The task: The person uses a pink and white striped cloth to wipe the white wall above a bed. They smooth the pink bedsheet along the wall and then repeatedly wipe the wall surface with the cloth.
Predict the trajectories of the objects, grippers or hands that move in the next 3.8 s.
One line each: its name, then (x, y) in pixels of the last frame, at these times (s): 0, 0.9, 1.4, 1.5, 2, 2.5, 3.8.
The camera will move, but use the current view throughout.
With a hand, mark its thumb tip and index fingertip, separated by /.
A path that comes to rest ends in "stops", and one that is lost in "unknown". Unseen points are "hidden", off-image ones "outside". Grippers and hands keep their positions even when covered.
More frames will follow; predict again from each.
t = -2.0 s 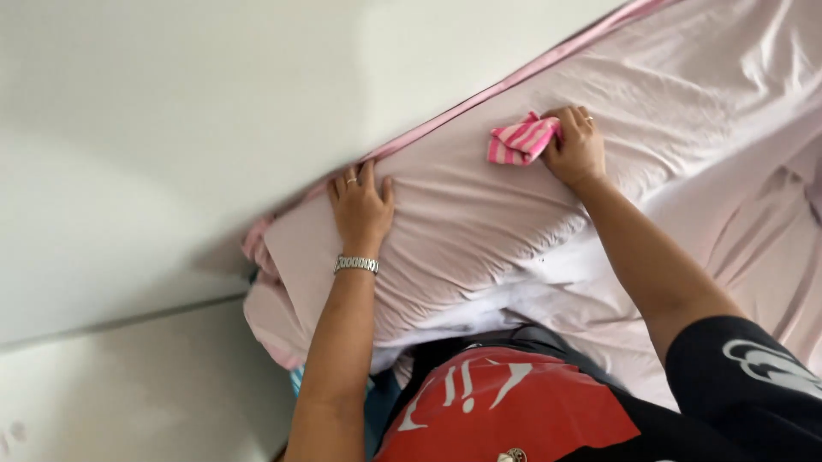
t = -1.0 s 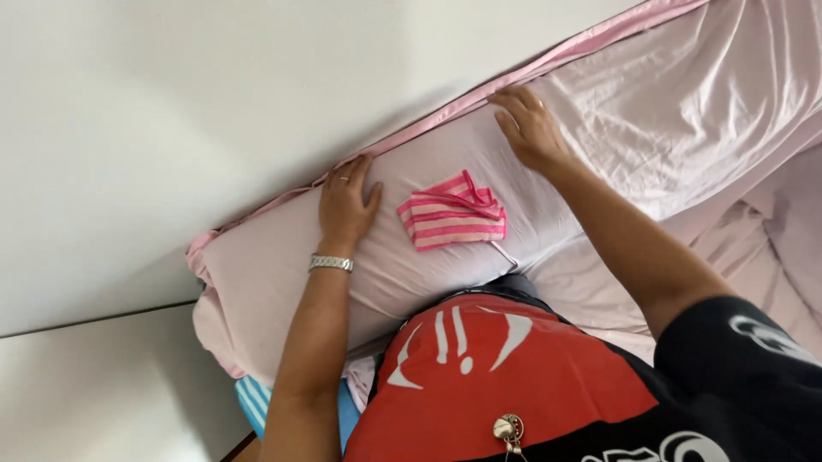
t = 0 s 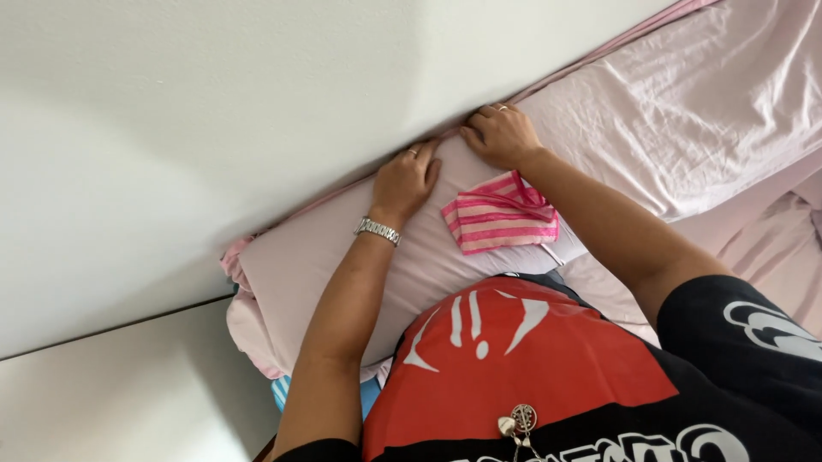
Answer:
pink and white striped cloth: (501, 216) (501, 216) (501, 216) (501, 216) (501, 216) (501, 216) (635, 95)
pale pink bedsheet: (591, 173) (619, 147) (622, 158) (620, 158) (616, 163) (609, 182) (631, 175)
left hand: (440, 162)/(438, 142) (432, 161)/(425, 140) (432, 156)/(426, 144) (433, 157)/(426, 145) (429, 156)/(426, 148) (400, 166)/(395, 168) (322, 203)/(322, 208)
right hand: (462, 132)/(473, 126) (595, 46)/(598, 54) (599, 51)/(594, 55) (588, 53)/(591, 61) (576, 65)/(577, 74) (487, 112)/(493, 112) (655, 136)/(652, 86)

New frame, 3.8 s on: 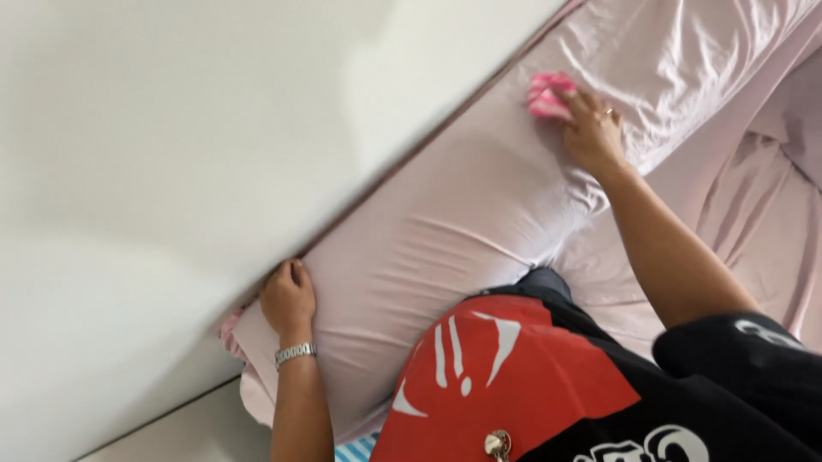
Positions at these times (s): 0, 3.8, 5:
pink and white striped cloth: (551, 96) (520, 170) outside
pale pink bedsheet: (546, 173) (574, 151) (640, 87)
left hand: (296, 265)/(299, 269) (285, 273)/(285, 265) (611, 8)/(586, 1)
right hand: (576, 129)/(558, 86) (513, 63)/(523, 73) outside

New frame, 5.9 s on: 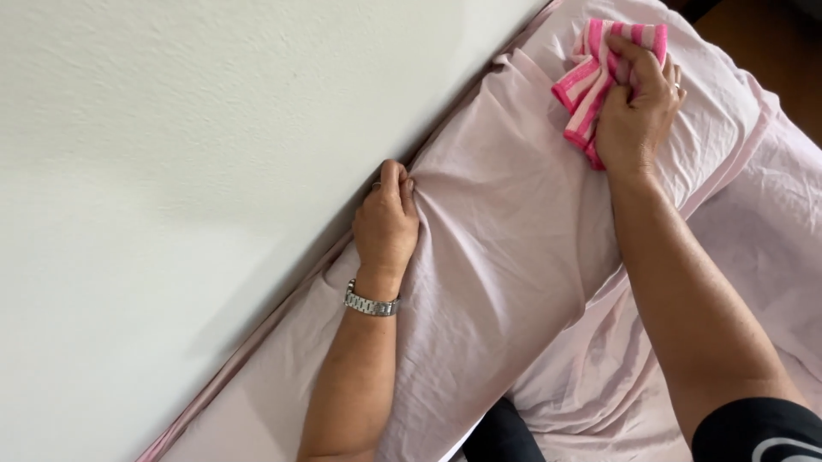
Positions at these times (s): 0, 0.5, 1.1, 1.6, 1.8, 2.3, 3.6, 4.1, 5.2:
pink and white striped cloth: (601, 80) (613, 82) (598, 94) (270, 400) (299, 408) (413, 329) (369, 370) (355, 387) (353, 390)
pale pink bedsheet: (469, 302) (470, 307) (467, 299) (393, 405) (378, 419) (385, 450) outside outside (380, 428)
left hand: (407, 181)/(403, 184) (437, 188)/(410, 165) (429, 189)/(404, 167) (185, 449)/(186, 428) outside outside outside outside outside
right hand: (620, 98)/(609, 42) (637, 88)/(646, 30) (655, 103)/(654, 89) outside/(257, 437) outside (397, 403)/(378, 375) (362, 439)/(330, 435) (342, 458)/(323, 449) outside/(320, 460)

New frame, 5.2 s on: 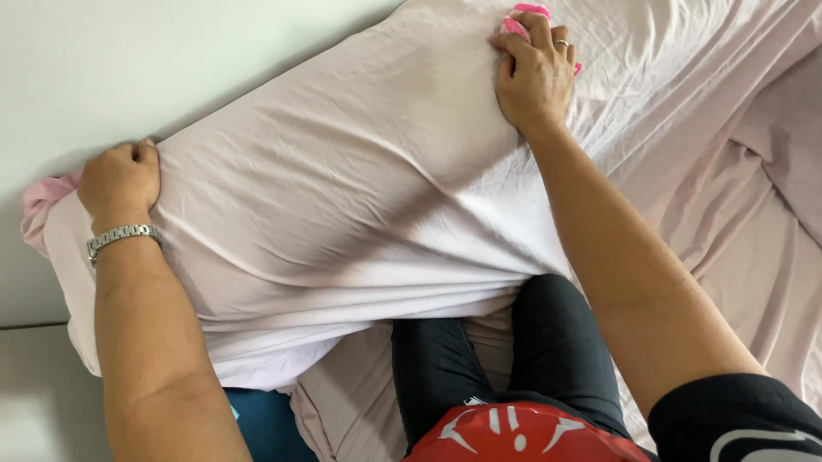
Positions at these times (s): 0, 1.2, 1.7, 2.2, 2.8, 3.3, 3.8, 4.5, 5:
pink and white striped cloth: (524, 22) (531, 18) (530, 16) (534, 15) (527, 17) (523, 14) (504, 12) outside outside
pale pink bedsheet: (495, 141) (483, 141) (487, 138) (487, 137) (511, 142) (506, 141) (484, 141) (517, 119) (543, 110)
left hand: (144, 140)/(150, 167) (62, 177)/(68, 196) (55, 177)/(66, 194) (60, 181)/(64, 214) (437, 109)/(400, 70) (365, 258)/(391, 199) (259, 269)/(258, 269) outside outside/(441, 24)
right hand: (509, 52)/(495, 43) (512, 51)/(499, 43) (511, 51)/(498, 40) (514, 50)/(501, 40) (511, 51)/(497, 44) (509, 47)/(496, 40) (513, 33)/(488, 38) outside outside

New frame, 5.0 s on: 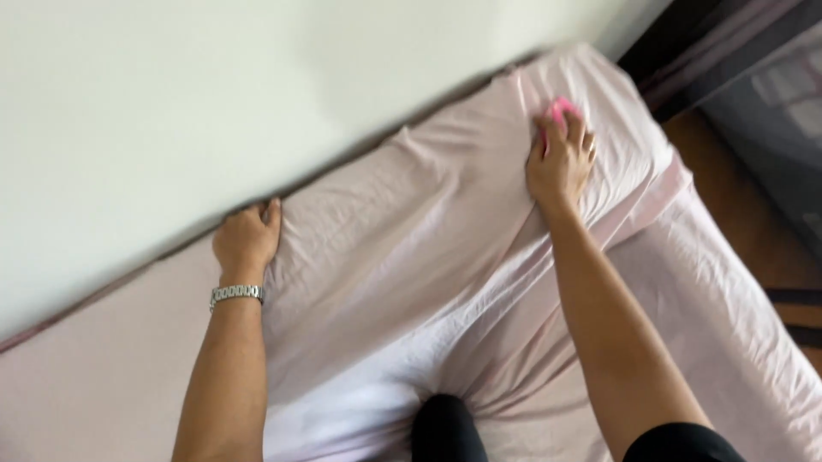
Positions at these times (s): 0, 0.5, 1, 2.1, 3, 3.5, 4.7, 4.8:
pink and white striped cloth: (559, 117) (559, 111) (563, 109) (566, 117) (538, 157) (536, 158) outside outside
pale pink bedsheet: (372, 289) (376, 275) (371, 276) (309, 278) (338, 285) (358, 273) (253, 286) (253, 286)
left hand: (280, 202)/(269, 214) (280, 185)/(271, 212) (270, 191)/(274, 210) (288, 194)/(290, 200) (296, 196)/(295, 183) (399, 158)/(373, 163) outside outside
right hand: (538, 136)/(537, 119) (542, 139)/(537, 114) (544, 135)/(539, 112) (533, 135)/(537, 127) (514, 199)/(503, 179) (521, 199)/(507, 179) outside outside

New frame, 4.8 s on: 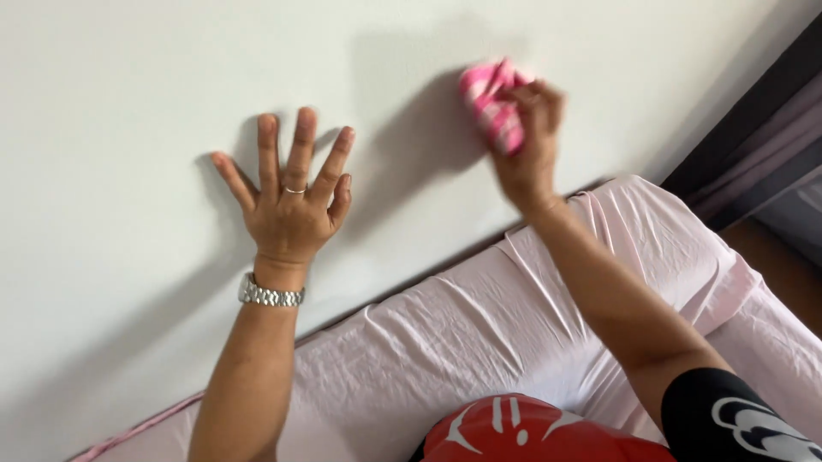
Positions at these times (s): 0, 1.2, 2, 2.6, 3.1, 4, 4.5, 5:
pink and white striped cloth: (495, 103) (571, 103) (570, 100) (552, 177) (435, 245) (365, 224) (393, 188) (391, 202)
left hand: (346, 176)/(348, 131) (363, 245)/(275, 210) (367, 236)/(277, 217) (367, 246)/(282, 222) (368, 243)/(285, 220) (447, 300)/(421, 280) (447, 240)/(406, 196) (436, 244)/(395, 206)
right hand: (496, 128)/(517, 99) (571, 117)/(594, 89) (555, 119)/(588, 90) (541, 183)/(572, 163) (437, 254)/(424, 251) (381, 247)/(369, 217) (450, 210)/(452, 173) (414, 165)/(410, 159)

